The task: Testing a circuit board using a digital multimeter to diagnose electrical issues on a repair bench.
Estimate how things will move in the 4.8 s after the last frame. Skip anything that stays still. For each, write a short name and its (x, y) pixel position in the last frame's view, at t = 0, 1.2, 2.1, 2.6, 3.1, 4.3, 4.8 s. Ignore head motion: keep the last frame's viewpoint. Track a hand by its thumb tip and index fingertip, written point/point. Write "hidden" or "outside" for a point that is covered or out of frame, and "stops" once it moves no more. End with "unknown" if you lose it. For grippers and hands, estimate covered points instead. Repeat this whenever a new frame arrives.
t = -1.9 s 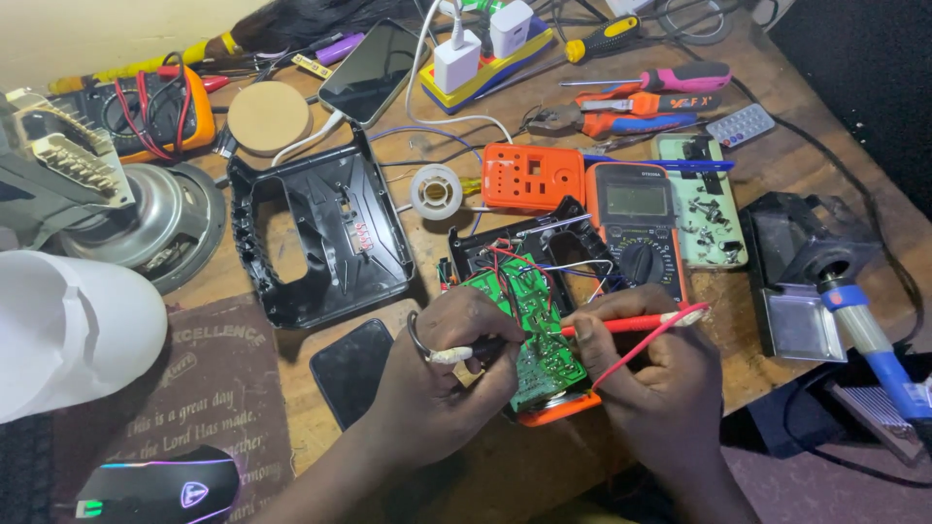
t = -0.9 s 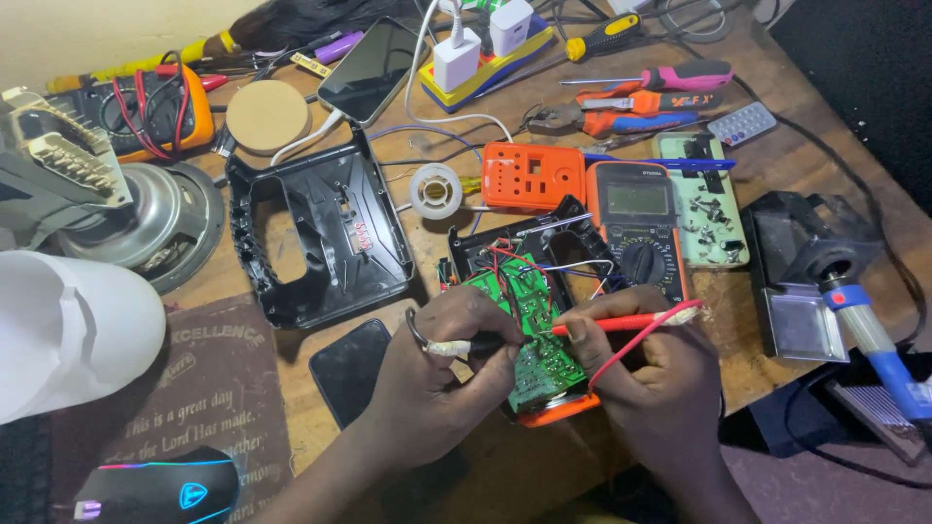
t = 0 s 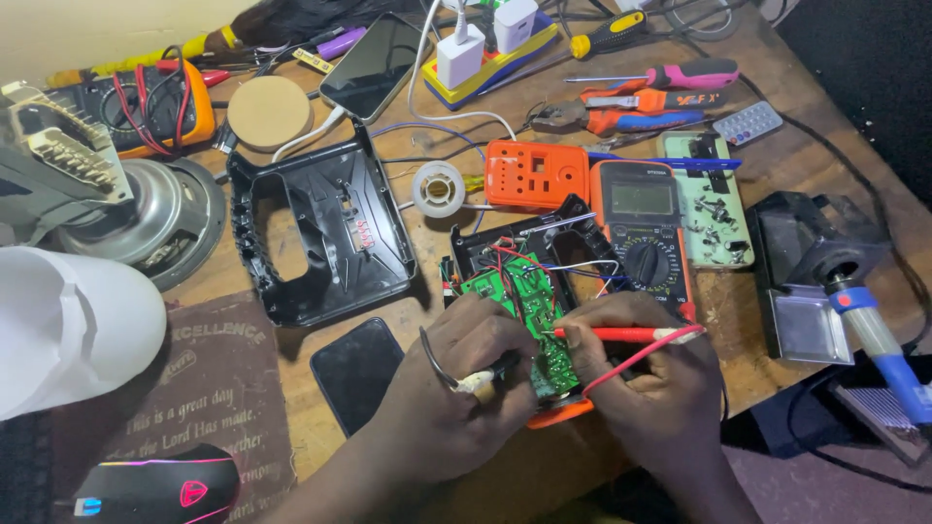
red multimeter probe: (623, 335) (622, 332) (623, 329) (634, 329) (634, 327) (637, 316) (635, 316)
right hand: (576, 326)/(570, 328) (578, 319)/(564, 321) (581, 319)/(567, 323) (597, 319)/(580, 333) (594, 314)/(583, 328) (596, 302)/(587, 314) (594, 302)/(582, 313)

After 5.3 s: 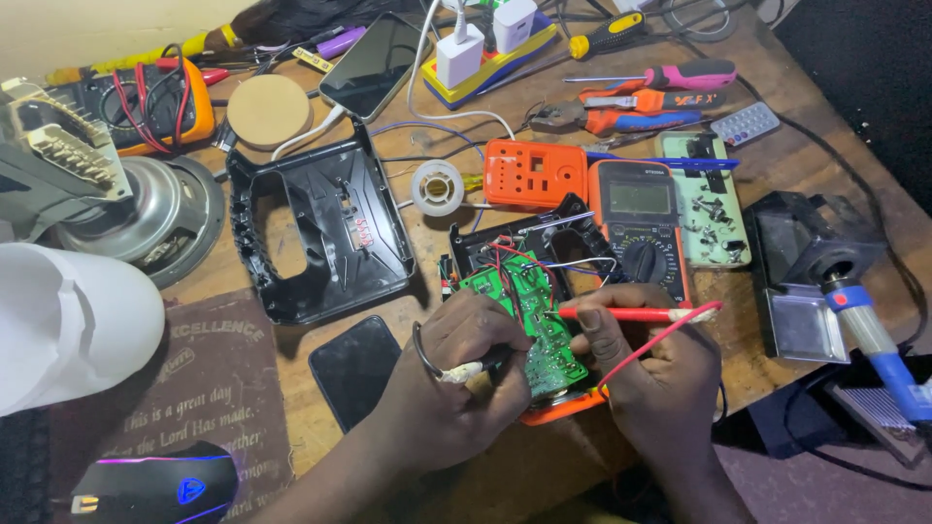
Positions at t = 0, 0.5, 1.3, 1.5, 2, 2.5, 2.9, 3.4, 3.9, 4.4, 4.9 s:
red multimeter probe: (629, 314) (629, 316) (635, 323) (636, 318) (634, 322) (639, 325) stops
right hand: (590, 305)/(577, 308) (590, 304)/(578, 309) (594, 309)/(581, 317) (593, 308)/(583, 314) (593, 311)/(583, 317) (600, 312)/(584, 326) (606, 309)/(587, 327) (606, 311)/(592, 331) (611, 308)/(589, 330) (611, 315)/(592, 332) (605, 316)/(589, 332)

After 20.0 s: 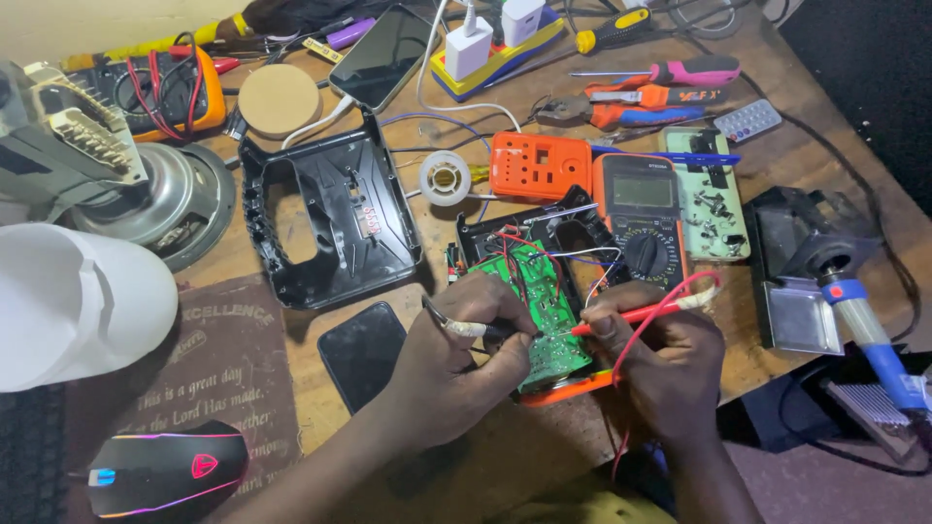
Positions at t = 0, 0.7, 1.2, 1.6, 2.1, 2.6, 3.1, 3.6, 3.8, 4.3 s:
red multimeter probe: (635, 314) (624, 311) (629, 313) (632, 313) (630, 315) (625, 320) (625, 326) stops
right hand: (594, 314)/(591, 320) (585, 316)/(581, 322) (592, 316)/(586, 326) (596, 315)/(589, 331) (591, 317)/(583, 330) (588, 328)/(583, 337) (587, 331)/(583, 337) (579, 339)/(580, 340) (582, 337)/(580, 337) (574, 341)/(581, 339)

